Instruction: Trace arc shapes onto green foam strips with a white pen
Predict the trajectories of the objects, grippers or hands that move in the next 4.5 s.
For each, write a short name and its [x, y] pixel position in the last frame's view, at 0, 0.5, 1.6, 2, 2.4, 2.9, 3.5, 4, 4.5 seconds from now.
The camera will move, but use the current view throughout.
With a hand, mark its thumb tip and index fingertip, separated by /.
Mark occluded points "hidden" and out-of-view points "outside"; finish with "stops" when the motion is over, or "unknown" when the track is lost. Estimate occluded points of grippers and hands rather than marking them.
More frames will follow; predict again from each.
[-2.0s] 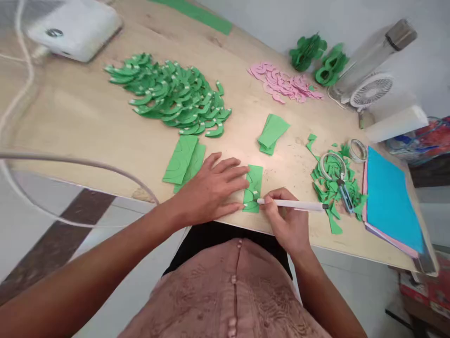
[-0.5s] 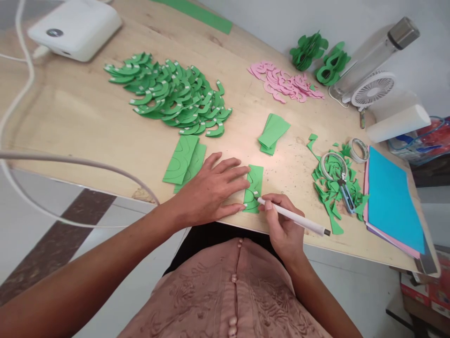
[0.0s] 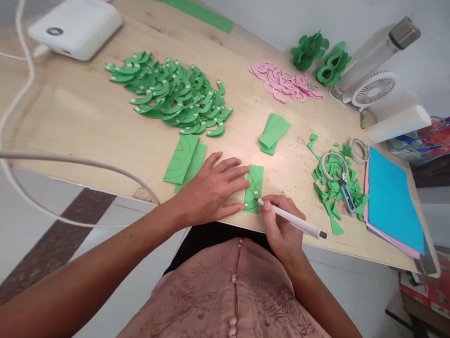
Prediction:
white pen: [292, 219] [291, 219] [288, 219] [282, 219] [302, 221] [274, 229] [269, 231] [274, 231] [301, 247]
green arc-shaped template: [252, 191] [252, 191] [252, 191] [252, 191] [252, 191] [252, 191] [254, 191] [253, 193] [263, 211]
green foam strip: [255, 186] [255, 186] [255, 186] [255, 186] [255, 186] [255, 186] [255, 186] [255, 186] [260, 194]
left hand: [244, 205]/[248, 190] [243, 204]/[248, 189] [243, 205]/[247, 190] [243, 204]/[247, 189] [243, 205]/[248, 190] [244, 204]/[248, 191] [246, 211]/[247, 206] [245, 214]/[245, 213] [258, 239]/[256, 238]
right hand: [266, 203]/[261, 206] [267, 204]/[260, 207] [264, 205]/[257, 210] [257, 204]/[251, 211] [273, 204]/[267, 202] [266, 209]/[264, 196] [267, 215]/[262, 200] [273, 214]/[270, 200] [291, 225]/[282, 207]

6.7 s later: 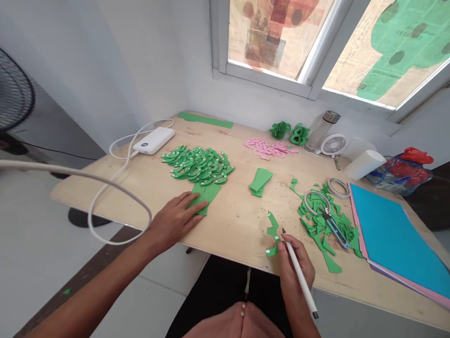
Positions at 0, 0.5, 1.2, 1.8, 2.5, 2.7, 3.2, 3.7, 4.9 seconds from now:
white pen: [300, 274] [298, 275] [299, 278] [295, 268] [264, 247] [260, 246] [256, 250] [252, 249] [248, 247]
green arc-shaped template: [274, 234] [272, 234] [273, 235] [269, 229] [248, 220] stops
green foam strip: [207, 194] [210, 182] [207, 189] stops
green foam strip: [261, 181] [261, 181] [260, 181] [247, 215] stops
left hand: [201, 216]/[207, 206] [214, 207]/[221, 197] [250, 186]/[254, 182] [239, 225]/[241, 221] [236, 229]/[247, 218] [237, 229]/[248, 221] [238, 229]/[246, 225] stops
right hand: [280, 244]/[281, 238] [278, 244]/[279, 238] [279, 245]/[280, 239] [275, 238]/[274, 234] [257, 226]/[252, 221] [254, 224]/[250, 221] [251, 239]/[248, 222] [249, 236]/[245, 224] [248, 233]/[245, 222]

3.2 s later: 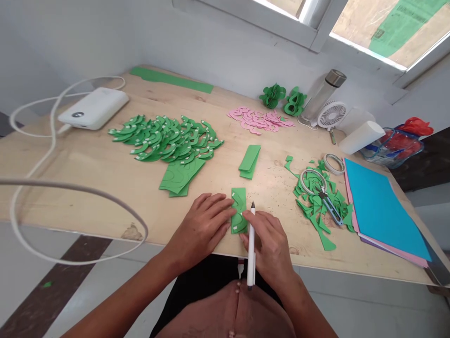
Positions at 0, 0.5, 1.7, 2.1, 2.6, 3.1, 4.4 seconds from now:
white pen: [252, 245] [247, 243] [241, 242] stops
right hand: [244, 232]/[240, 214] [242, 229]/[236, 215] [241, 224]/[236, 212] stops

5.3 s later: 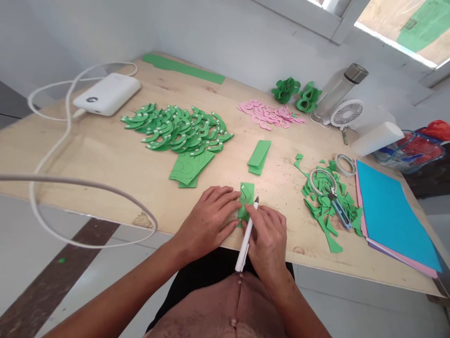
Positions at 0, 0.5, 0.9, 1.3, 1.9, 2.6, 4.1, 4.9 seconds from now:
white pen: [247, 236] [247, 236] [247, 236] [247, 236] [247, 236] [248, 233] [246, 233] [255, 242]

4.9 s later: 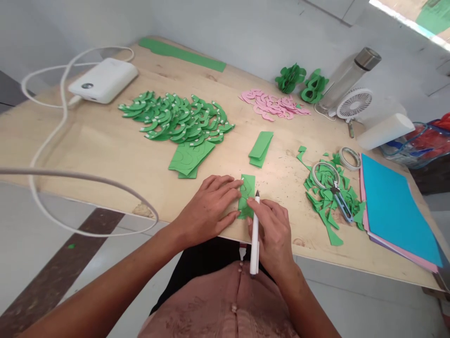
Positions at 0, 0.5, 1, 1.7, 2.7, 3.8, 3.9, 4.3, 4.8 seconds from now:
right hand: [252, 218]/[246, 202] [253, 224]/[241, 208] stops

